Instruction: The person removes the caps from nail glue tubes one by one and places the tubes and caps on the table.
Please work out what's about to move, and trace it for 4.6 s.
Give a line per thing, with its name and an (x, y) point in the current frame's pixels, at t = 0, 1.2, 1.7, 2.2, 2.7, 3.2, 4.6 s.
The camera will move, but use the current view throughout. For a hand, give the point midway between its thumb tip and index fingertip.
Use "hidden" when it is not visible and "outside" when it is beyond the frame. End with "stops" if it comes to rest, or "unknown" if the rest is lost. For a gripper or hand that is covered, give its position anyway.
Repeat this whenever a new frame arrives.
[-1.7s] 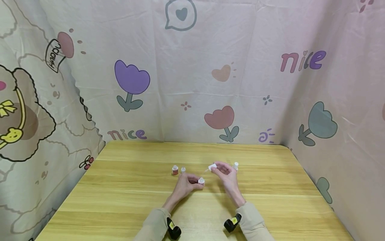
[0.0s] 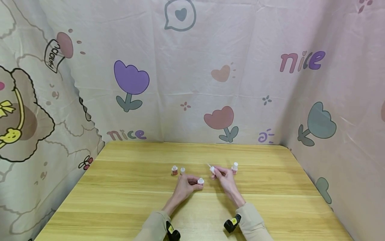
nail glue bottle with pink label: (200, 183) (199, 179) (199, 177) (198, 175) (199, 174) stops
left hand: (199, 186) (198, 182) (197, 179) (197, 178) (197, 176) stops

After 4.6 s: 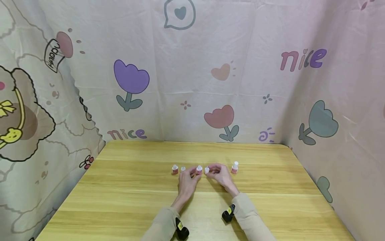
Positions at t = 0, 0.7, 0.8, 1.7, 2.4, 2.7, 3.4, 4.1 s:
left hand: (196, 173) (193, 176) (192, 176) (200, 183) (219, 179) (222, 174) (231, 168) (232, 170)
right hand: (204, 173) (206, 175) (207, 176) (222, 183) (239, 182) (243, 181) (247, 181) (247, 181)

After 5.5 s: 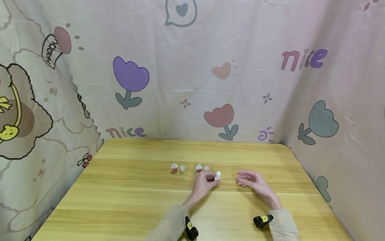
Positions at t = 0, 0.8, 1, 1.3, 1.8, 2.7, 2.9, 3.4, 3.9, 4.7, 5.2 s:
nail glue bottle with pink label: (217, 179) (206, 182) stops
white glue cap: (218, 174) (207, 177) stops
left hand: (216, 182) (205, 186) stops
right hand: (236, 179) (225, 177) (222, 176) (218, 177) (210, 179) (204, 180) (203, 181) stops

